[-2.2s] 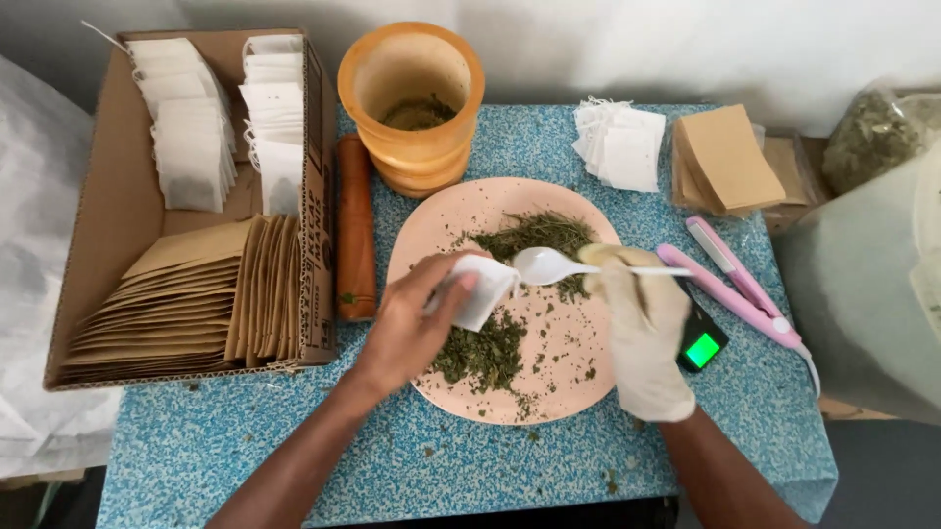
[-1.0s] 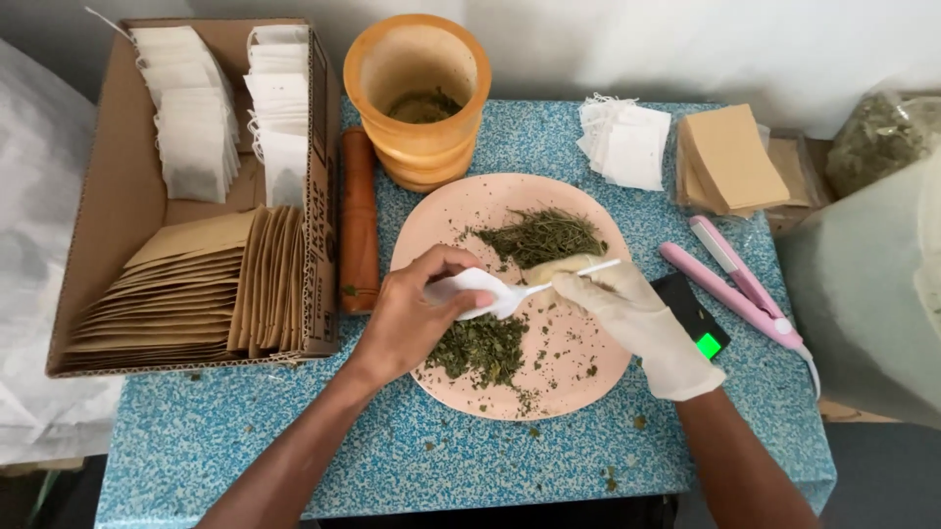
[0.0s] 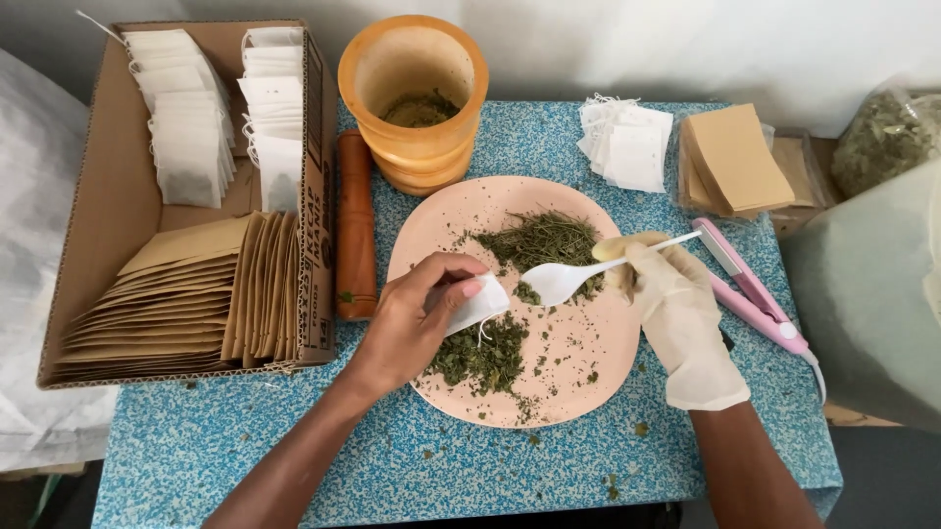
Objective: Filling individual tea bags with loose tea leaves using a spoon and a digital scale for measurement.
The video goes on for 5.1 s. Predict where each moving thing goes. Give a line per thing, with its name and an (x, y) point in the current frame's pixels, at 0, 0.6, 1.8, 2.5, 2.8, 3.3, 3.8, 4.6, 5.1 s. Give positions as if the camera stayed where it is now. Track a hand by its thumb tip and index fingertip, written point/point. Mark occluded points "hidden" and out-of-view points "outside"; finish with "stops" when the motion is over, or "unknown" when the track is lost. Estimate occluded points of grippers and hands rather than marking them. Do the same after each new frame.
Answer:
white plastic spoon: (595, 269) (573, 269) (555, 315) hidden hidden hidden hidden hidden hidden
white drawstring tea bag: (475, 301) (486, 306) (460, 280) (484, 276) (510, 281) (507, 273) (513, 273) (508, 271) (514, 280)
left hand: (472, 284)/(486, 267) (501, 323)/(498, 274) (480, 292)/(457, 213) (488, 294)/(478, 237) (484, 285)/(487, 285) (478, 276)/(485, 283) (487, 290)/(487, 291) (482, 291)/(483, 296) (483, 299)/(486, 304)
right hand: (634, 249)/(611, 250) (593, 252)/(572, 255) (586, 341)/(590, 304) (513, 270)/(515, 269) (508, 288)/(513, 258) (494, 314)/(507, 290) (514, 299)/(517, 287) (514, 297)/(516, 273) (515, 298)/(519, 279)

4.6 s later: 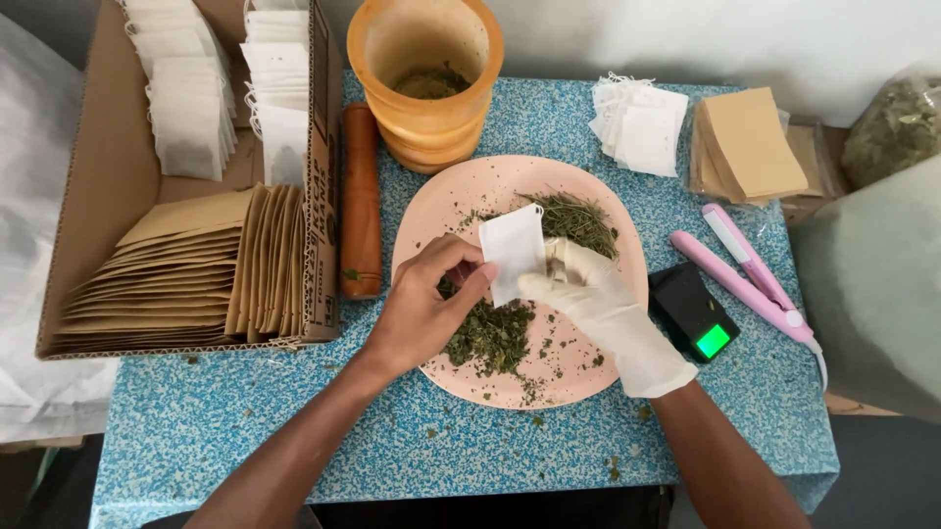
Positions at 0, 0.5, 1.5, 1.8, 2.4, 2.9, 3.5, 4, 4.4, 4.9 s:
white drawstring tea bag: (513, 253) (519, 262) (522, 249) (520, 250) (520, 246) (527, 265) (518, 269) (704, 278) (710, 284) (701, 284)
left hand: (487, 272)/(488, 278) (488, 280)/(491, 285) (509, 300)/(504, 285) (505, 282)/(504, 281) (499, 274)/(499, 284) (501, 290)/(497, 303) (486, 280)/(491, 282) (497, 276)/(498, 276) (493, 271)/(500, 264) (493, 271)/(498, 266)
right hand: (519, 280)/(521, 255) (519, 281)/(523, 262) (506, 286)/(514, 274) (515, 284)/(535, 273) (513, 281)/(518, 265) (524, 274)/(529, 251) (528, 250)/(536, 231) (718, 265)/(726, 252) (745, 275)/(770, 244) (751, 290)/(768, 295)

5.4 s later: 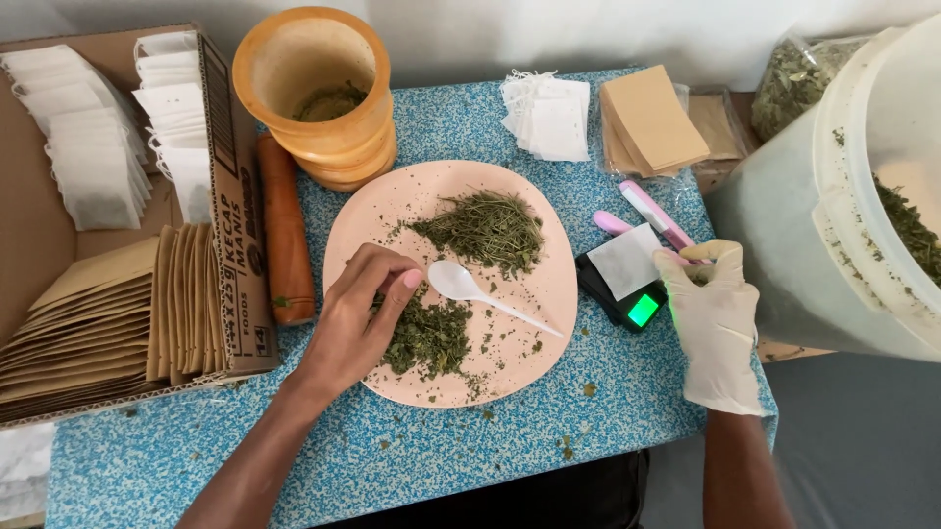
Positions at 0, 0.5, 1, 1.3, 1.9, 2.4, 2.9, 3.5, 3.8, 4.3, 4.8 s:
white drawstring tea bag: (628, 260) (624, 230) (368, 208) (183, 136) (204, 184) (207, 186) (202, 177) (192, 176) stops
left hand: (411, 273)/(423, 273) (448, 292)/(465, 280) (351, 225)/(345, 209) (146, 133)/(148, 122) (175, 188)/(177, 192) (199, 227)/(197, 228) (186, 206)/(183, 212) (200, 204)/(184, 213) (146, 144)/(114, 124) (515, 192)/(512, 184) (524, 168)/(531, 160)
right hand: (659, 260)/(687, 263) (656, 229)/(664, 212) (384, 179)/(385, 147) (183, 115)/(198, 131) (233, 154)/(224, 154) (220, 139)/(212, 102) (231, 142)/(233, 123) (229, 151)/(201, 117) (314, 177)/(308, 192) (567, 174)/(569, 136) (568, 147)/(566, 149)

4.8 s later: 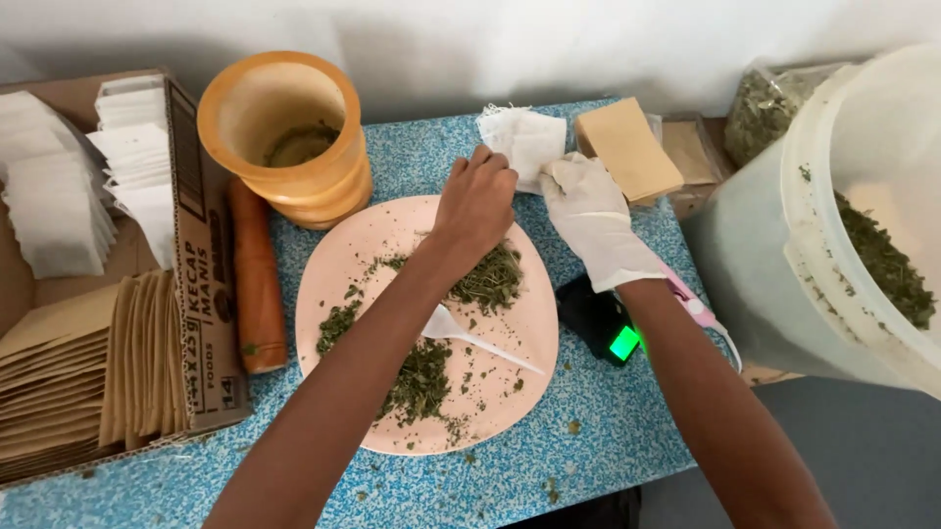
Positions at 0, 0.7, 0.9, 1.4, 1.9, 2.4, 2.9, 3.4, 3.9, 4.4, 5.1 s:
white drawstring tea bag: (537, 150) (462, 243) (433, 285) (407, 306) (414, 312) (414, 321) (411, 335) (409, 348) (409, 334) (412, 323) (418, 314)
left hand: (500, 197)/(507, 188) (452, 230)/(453, 252) (419, 268)/(430, 277) (409, 290)/(411, 300) (409, 296)/(409, 301) (413, 303)/(415, 305) (424, 325)/(424, 325) (428, 347)/(412, 311) (427, 333)/(434, 334) (409, 320)/(419, 319) (413, 323)/(421, 320)
right hand: (543, 175)/(542, 177) (464, 287)/(475, 252) (448, 269)/(467, 213) (429, 304)/(434, 285) (441, 311)/(444, 296) (452, 297)/(441, 291) (453, 298)/(445, 306) (446, 330)/(437, 319) (443, 324)/(440, 332) (438, 311)/(454, 281) (421, 347)/(423, 336)

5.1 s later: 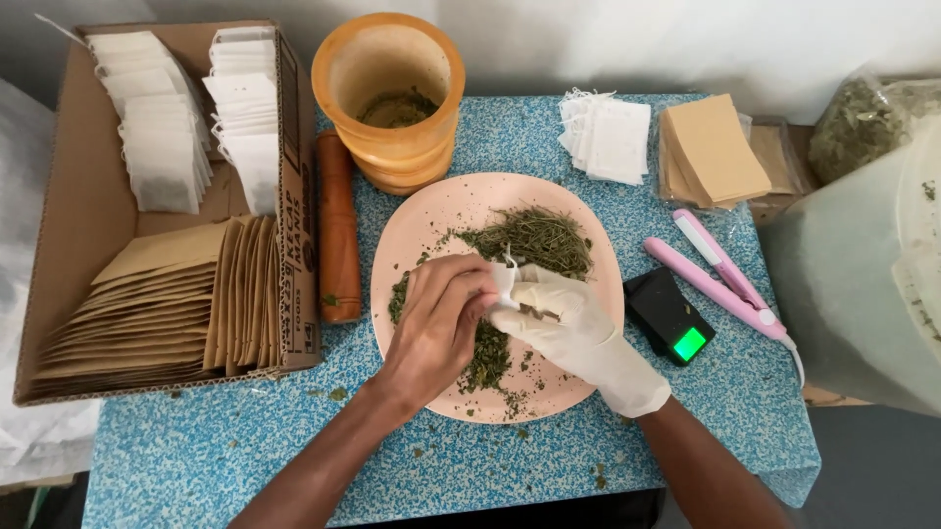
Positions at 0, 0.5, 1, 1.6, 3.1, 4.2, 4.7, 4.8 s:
white plastic spoon: (541, 340) (541, 340) (541, 340) (511, 294) (505, 317) (556, 263) (518, 274) (492, 294)
white drawstring tea bag: (503, 287) (497, 294) (476, 277) (440, 252) (448, 277) (480, 296) stops
left hand: (485, 297)/(495, 294) (504, 338)/(504, 257) (491, 303)/(484, 243) (454, 271)/(452, 213) (463, 300)/(460, 245) (492, 331)/(490, 263) (492, 329)/(483, 256) (492, 326)/(480, 253)
right hand: (488, 320)/(492, 310) (498, 317)/(493, 306) (542, 298)/(535, 281) (511, 297)/(513, 280) (529, 278)/(517, 300) (599, 230)/(570, 245) (558, 247)/(533, 263) (527, 257)/(510, 272)

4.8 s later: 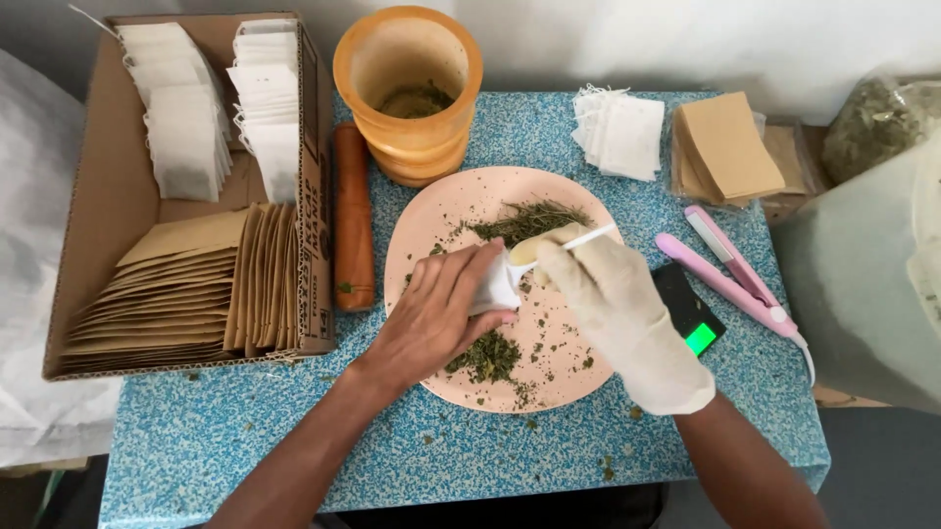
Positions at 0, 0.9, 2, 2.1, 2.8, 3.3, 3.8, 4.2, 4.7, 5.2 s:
white plastic spoon: (538, 262) (532, 249) (585, 240) (579, 241) (534, 279) (585, 269) (520, 305) (538, 288) (541, 282) (545, 275)
white drawstring tea bag: (496, 284) (475, 261) (482, 279) (486, 282) (488, 273) (478, 260) (474, 256) (479, 259) stops
left hand: (508, 318)/(497, 246) (481, 285)/(482, 232) (494, 307)/(488, 233) (499, 309)/(495, 239) (498, 302)/(488, 236) (481, 287)/(476, 233) (477, 282)/(474, 224) (482, 285)/(482, 227) (481, 285)/(484, 229) (489, 287)/(478, 216)
right hand: (547, 248)/(528, 263) (541, 238)/(530, 250) (617, 213)/(584, 223) (609, 215)/(575, 225) (547, 267)/(514, 258) (599, 247)/(571, 262) (523, 277)/(512, 295) (541, 260)/(528, 281) (542, 250)/(533, 274) (554, 243)/(536, 271)

